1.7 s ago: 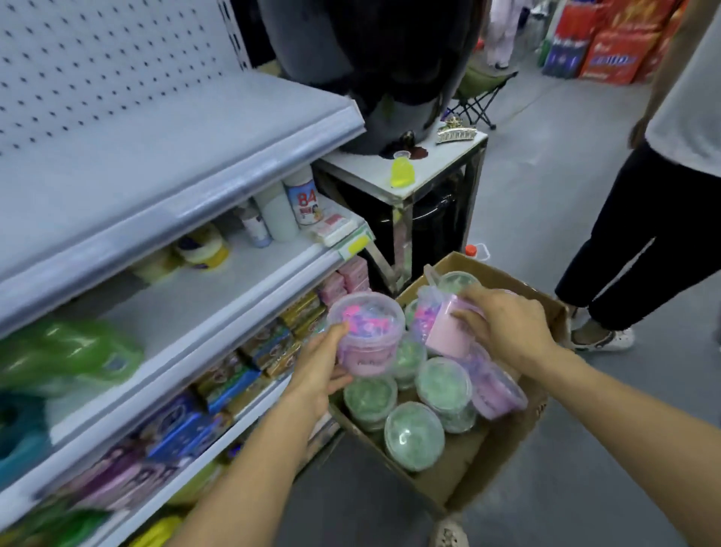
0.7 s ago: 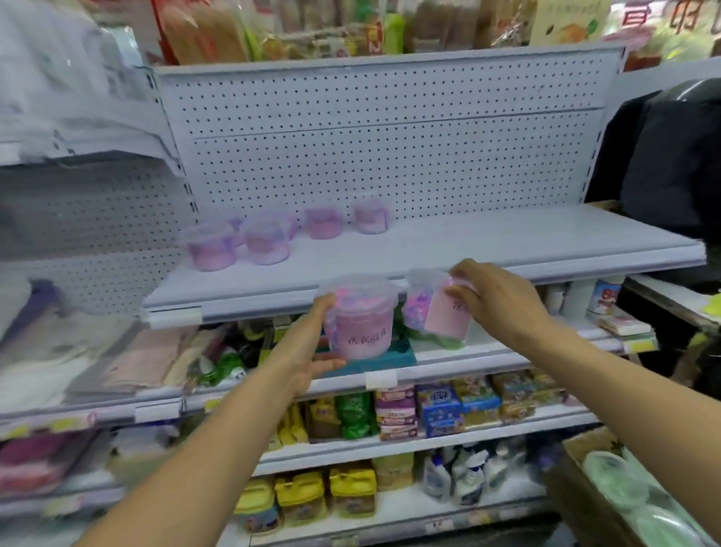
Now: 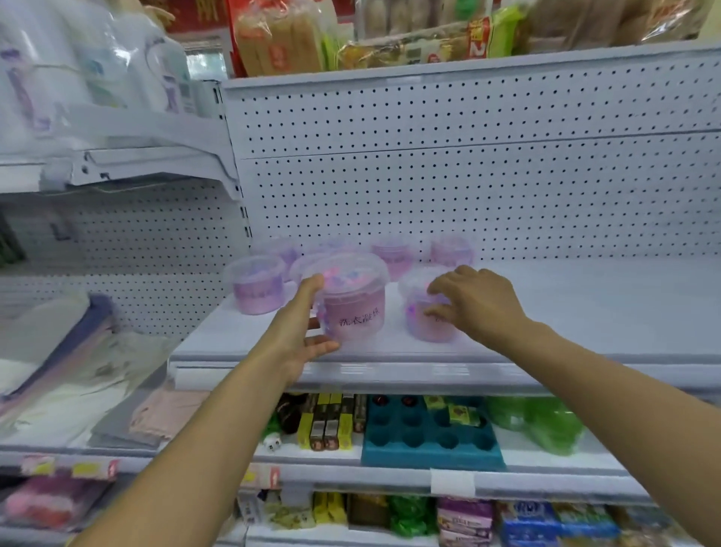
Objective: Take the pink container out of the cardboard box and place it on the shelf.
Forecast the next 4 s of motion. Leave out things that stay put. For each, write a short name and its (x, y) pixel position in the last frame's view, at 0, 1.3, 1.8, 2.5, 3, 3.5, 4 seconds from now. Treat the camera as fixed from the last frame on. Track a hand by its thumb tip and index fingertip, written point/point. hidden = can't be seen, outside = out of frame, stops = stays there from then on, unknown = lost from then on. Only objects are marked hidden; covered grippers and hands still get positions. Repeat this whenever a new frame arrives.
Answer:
pink container: (351, 295) (435, 250) (472, 289) (466, 280) stops
pink container: (428, 307) (394, 284) (400, 280) stops
left hand: (321, 275)/(326, 294) (388, 214)/(392, 237) (394, 284)/(399, 265) (422, 293)/(413, 259) (642, 418)/(629, 351) outside outside
right hand: (426, 302)/(433, 287) (444, 246)/(441, 219) (482, 294)/(477, 272) (488, 294)/(491, 266) (702, 431)/outside outside outside

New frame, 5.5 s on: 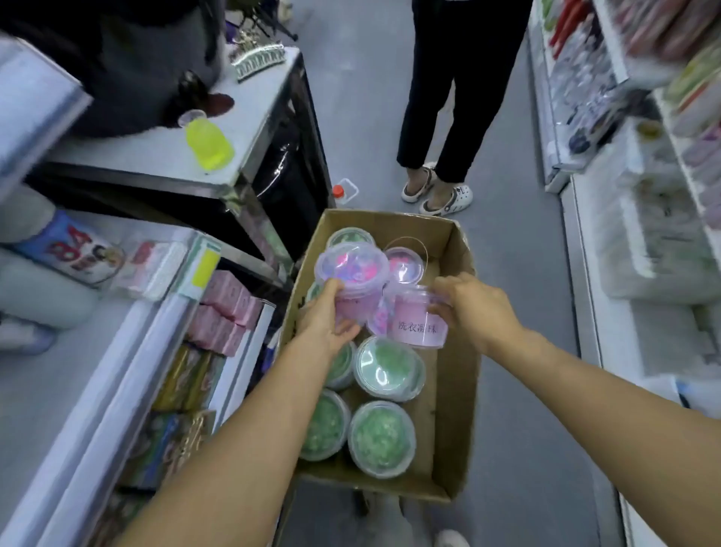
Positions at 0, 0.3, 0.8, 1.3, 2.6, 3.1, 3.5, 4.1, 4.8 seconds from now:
pink container: (353, 280) (301, 354) outside hidden hidden hidden hidden hidden hidden
pink container: (415, 316) (403, 360) outside hidden hidden hidden hidden hidden hidden
left hand: (349, 285)/(347, 292) (290, 360)/(299, 367) outside unknown
right hand: (434, 300)/(437, 299) (419, 340)/(409, 320) outside unknown

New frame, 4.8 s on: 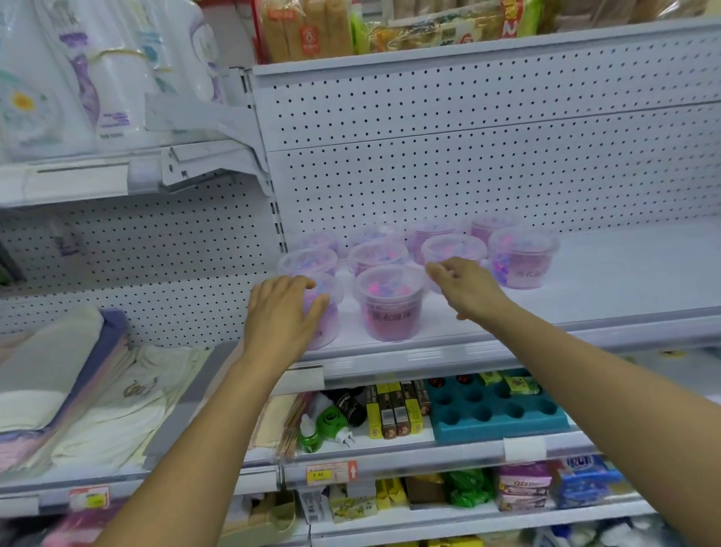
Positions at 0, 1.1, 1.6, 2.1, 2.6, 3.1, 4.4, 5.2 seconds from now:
pink container: (320, 310) hidden hidden hidden hidden hidden (300, 312) (300, 312)
pink container: hidden outside outside outside outside outside outside (499, 294)
pink container: hidden outside outside outside outside outside outside (484, 381)
left hand: (324, 296)/(312, 286) outside outside outside outside outside outside (456, 354)/(451, 362)
right hand: (430, 263)/(439, 267) outside outside outside outside outside outside (524, 267)/(532, 268)

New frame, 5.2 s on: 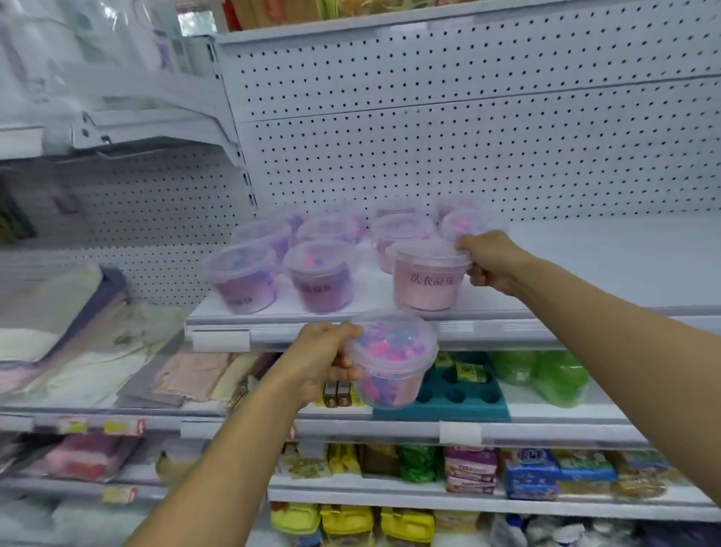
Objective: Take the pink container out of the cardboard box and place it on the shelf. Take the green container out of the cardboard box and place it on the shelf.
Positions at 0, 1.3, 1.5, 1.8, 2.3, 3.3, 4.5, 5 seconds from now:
pink container: (429, 275) (399, 259) (421, 276) (418, 274) (420, 271) hidden hidden hidden
pink container: (391, 359) (505, 293) (511, 270) (494, 269) (490, 259) stops
left hand: (363, 330)/(360, 337) (451, 248)/(453, 264) (428, 245)/(429, 243) (429, 264)/(420, 255) (431, 267)/(423, 260) outside outside outside
right hand: (460, 250)/(464, 251) (522, 248)/(521, 273) (543, 242)/(552, 248) (535, 242)/(542, 255) (526, 236)/(535, 262) outside outside outside

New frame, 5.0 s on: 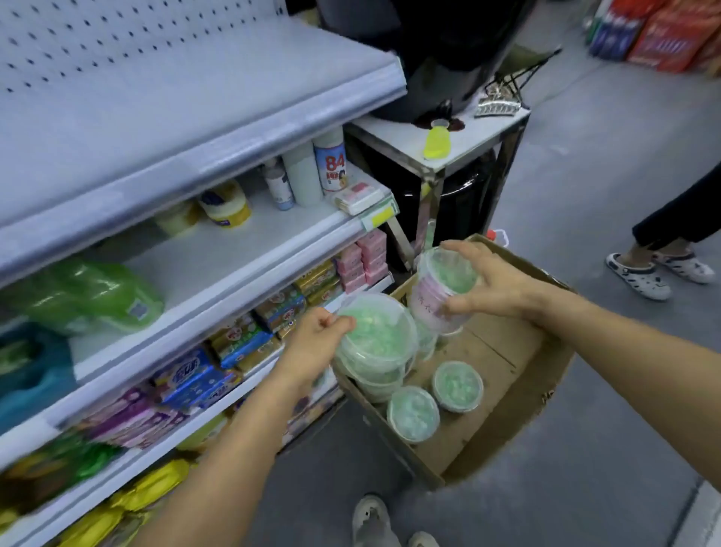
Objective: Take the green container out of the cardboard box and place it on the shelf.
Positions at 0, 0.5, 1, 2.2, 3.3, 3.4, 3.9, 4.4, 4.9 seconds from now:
green container: (376, 337) (133, 259) outside outside (64, 61) (59, 65) (59, 69) (57, 73) (52, 66)
green container: (443, 290) (236, 157) outside outside outside outside outside outside outside
left hand: (358, 316)/(337, 327) (78, 220)/(97, 241) outside outside outside outside outside outside outside
right hand: (442, 307)/(441, 242) (240, 175)/(236, 95) outside outside (99, 84)/(24, 10) (93, 101)/(19, 18) (38, 48)/(12, 31) (24, 56)/(1, 27) (54, 79)/(34, 24)

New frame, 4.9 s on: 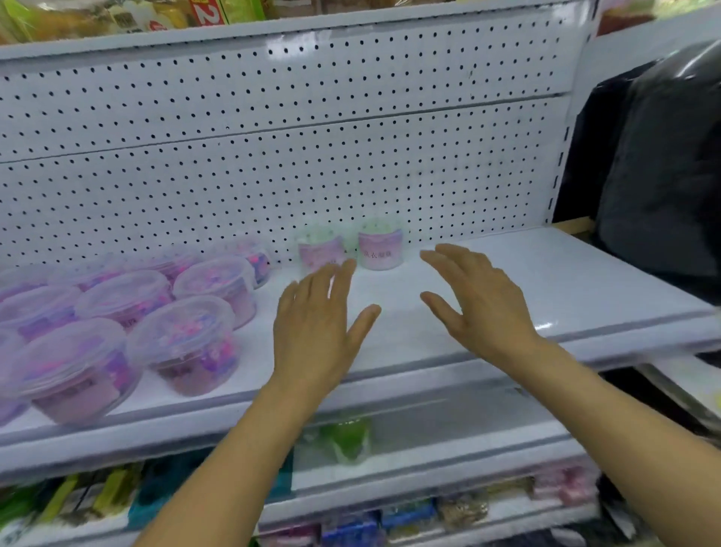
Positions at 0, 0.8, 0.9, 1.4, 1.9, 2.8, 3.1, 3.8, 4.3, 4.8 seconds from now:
green container: hidden outside outside outside outside (595, 508) (499, 356) (401, 274) (413, 269) (520, 253)
green container: hidden outside outside outside outside outside (587, 288) (452, 240) (449, 230) (449, 230)
left hand: (373, 303)/(347, 266) outside outside outside outside (510, 456)/(525, 467) (436, 320)/(446, 329) (368, 257)/(372, 262) (379, 251)/(385, 256) (443, 237)/(435, 231)
right hand: (427, 294)/(429, 258) outside outside outside outside outside/(660, 347) (585, 289)/(568, 228) (446, 227)/(451, 225) (457, 232)/(434, 196) (543, 252)/(539, 237)

